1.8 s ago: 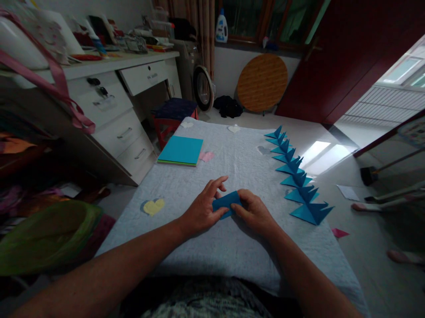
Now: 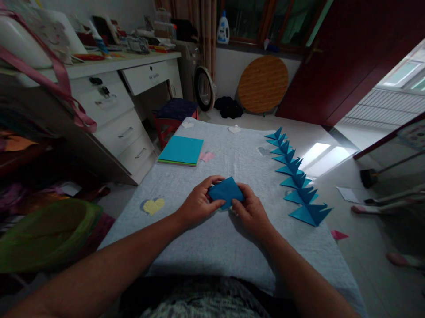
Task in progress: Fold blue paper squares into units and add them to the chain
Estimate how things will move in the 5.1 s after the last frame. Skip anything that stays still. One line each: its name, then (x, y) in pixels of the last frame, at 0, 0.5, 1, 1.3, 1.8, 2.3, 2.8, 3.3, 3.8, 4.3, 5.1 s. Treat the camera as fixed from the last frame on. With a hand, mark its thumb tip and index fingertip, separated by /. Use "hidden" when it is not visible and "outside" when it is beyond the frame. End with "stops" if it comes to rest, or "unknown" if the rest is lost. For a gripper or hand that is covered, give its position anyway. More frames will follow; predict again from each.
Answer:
partly folded blue origami paper: (226, 192) (227, 191) (230, 191) (229, 192) (228, 192) (224, 200) (225, 195) (224, 194) (224, 187) stops
left hand: (224, 202)/(224, 183) (222, 200)/(223, 184) (220, 198)/(225, 189) (221, 199)/(227, 187) (222, 200)/(226, 184) (223, 202)/(225, 196) (225, 203)/(222, 200) (225, 203)/(221, 202) (223, 198)/(221, 197) (222, 201)/(227, 200) (220, 204)/(228, 200)
right hand: (233, 202)/(231, 189) (233, 201)/(233, 187) (233, 201)/(232, 187) (232, 202)/(234, 180) (234, 202)/(233, 185) (234, 200)/(233, 198) (234, 199)/(235, 195) (237, 196)/(236, 192) (240, 192)/(238, 189) (242, 192)/(239, 191) (239, 196)/(237, 198)

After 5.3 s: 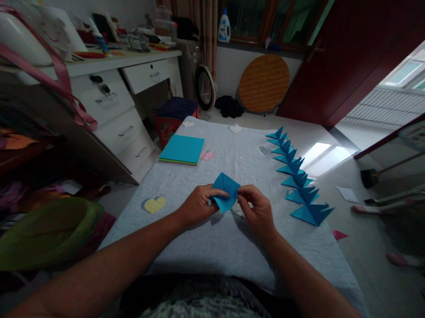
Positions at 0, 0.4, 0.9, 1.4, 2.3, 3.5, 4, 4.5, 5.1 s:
partly folded blue origami paper: (226, 191) (225, 190) (224, 190) (224, 192) (225, 190) (230, 197) (230, 204) (227, 191) (224, 189)
left hand: (222, 204)/(230, 199) (219, 204)/(230, 196) (220, 206)/(228, 191) (220, 204)/(224, 195) (227, 203)/(226, 202) (229, 210)/(229, 211) (228, 214)/(223, 216) (227, 203)/(225, 203) (224, 197)/(219, 200)
right hand: (239, 197)/(236, 195) (240, 201)/(230, 193) (234, 207)/(226, 197) (234, 201)/(232, 202) (233, 202)/(227, 203) (231, 200)/(234, 203) (236, 192)/(237, 204) (234, 206)/(231, 203) (236, 199)/(236, 202)

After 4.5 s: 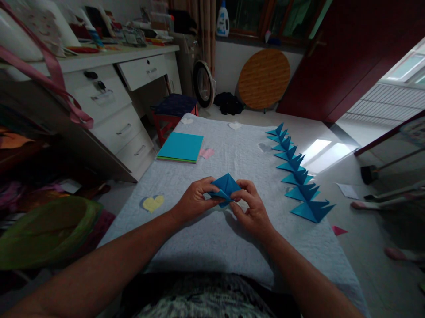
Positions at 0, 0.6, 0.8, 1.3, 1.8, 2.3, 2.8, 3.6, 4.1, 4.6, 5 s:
left hand: (226, 200)/(224, 201) (223, 194)/(218, 198) (222, 192)/(218, 195) (224, 194)/(211, 162) (230, 199)/(227, 198) (229, 199)/(223, 201) (226, 196)/(221, 198) (226, 197)/(225, 198) (224, 198)/(226, 195) (224, 198)/(224, 186) (225, 202)/(225, 182)
right hand: (233, 204)/(230, 201) (235, 197)/(236, 199) (235, 197)/(236, 196) (233, 197)/(234, 198) (232, 199)/(231, 199) (232, 200)/(233, 203) (235, 199)/(236, 184) (235, 201)/(237, 184) (237, 200)/(231, 186) (234, 202)/(230, 195) (233, 199)/(229, 198)

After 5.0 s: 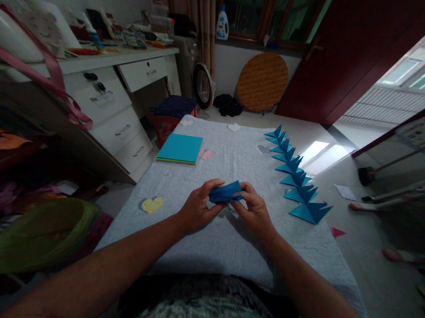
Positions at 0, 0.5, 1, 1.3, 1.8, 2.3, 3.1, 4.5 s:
left hand: (224, 204)/(224, 184) (220, 199)/(224, 191) (218, 199)/(225, 186) (222, 201)/(227, 196) (222, 197)/(221, 198) (222, 198)/(220, 197) (223, 198)/(225, 198) (223, 198)/(221, 196)
right hand: (232, 201)/(228, 199) (235, 201)/(226, 197) (235, 200)/(227, 197) (235, 200)/(225, 198) (234, 201)/(234, 188) (240, 193)/(236, 195) (241, 194)/(235, 192) (242, 191)/(232, 193)

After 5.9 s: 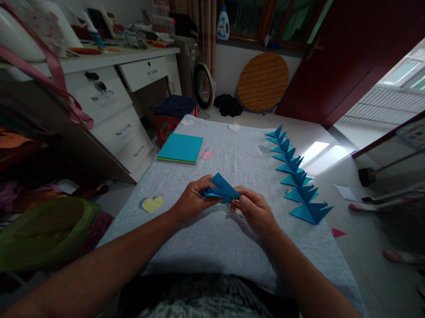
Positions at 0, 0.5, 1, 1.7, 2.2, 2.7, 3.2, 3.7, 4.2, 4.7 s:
partly folded blue origami paper: (222, 189) (222, 190) (223, 194) (223, 197) (224, 199) (224, 195) (222, 190) stops
left hand: (226, 200)/(223, 198) (226, 202)/(221, 200) (227, 205)/(222, 203) (226, 210)/(226, 207) (229, 213)/(230, 211) (226, 207)/(227, 207) (224, 201)/(223, 201) (225, 204)/(224, 203) (225, 203)/(224, 203) (223, 204)/(230, 202)
right hand: (240, 198)/(230, 197) (240, 198)/(231, 195) (239, 201)/(232, 197) (240, 203)/(230, 199) (236, 203)/(236, 206) (237, 202)/(237, 191) (236, 199)/(233, 196) stops

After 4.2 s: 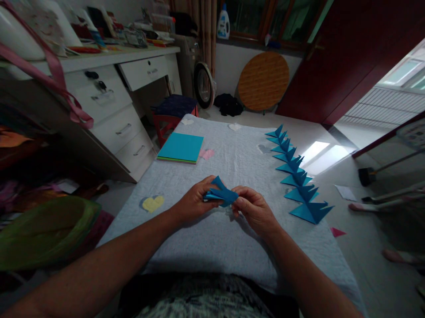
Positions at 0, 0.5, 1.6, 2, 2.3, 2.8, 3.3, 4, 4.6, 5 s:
partly folded blue origami paper: (222, 193) (223, 192) (223, 196) (221, 200) (221, 203) (223, 205) (224, 200) (222, 190) (221, 194) (221, 195)
left hand: (226, 202)/(225, 203) (224, 203)/(231, 202) (219, 206)/(229, 198) (224, 214)/(230, 201) (224, 215)/(228, 205) (225, 213)/(226, 210) (227, 208)/(231, 205) (227, 201)/(221, 200) stops
right hand: (237, 199)/(233, 199) (238, 198)/(235, 198) (232, 204)/(238, 203) (228, 210)/(234, 201) (227, 210)/(233, 204) (230, 202)/(238, 203) (232, 198)/(239, 200) (235, 200)/(230, 195) stops

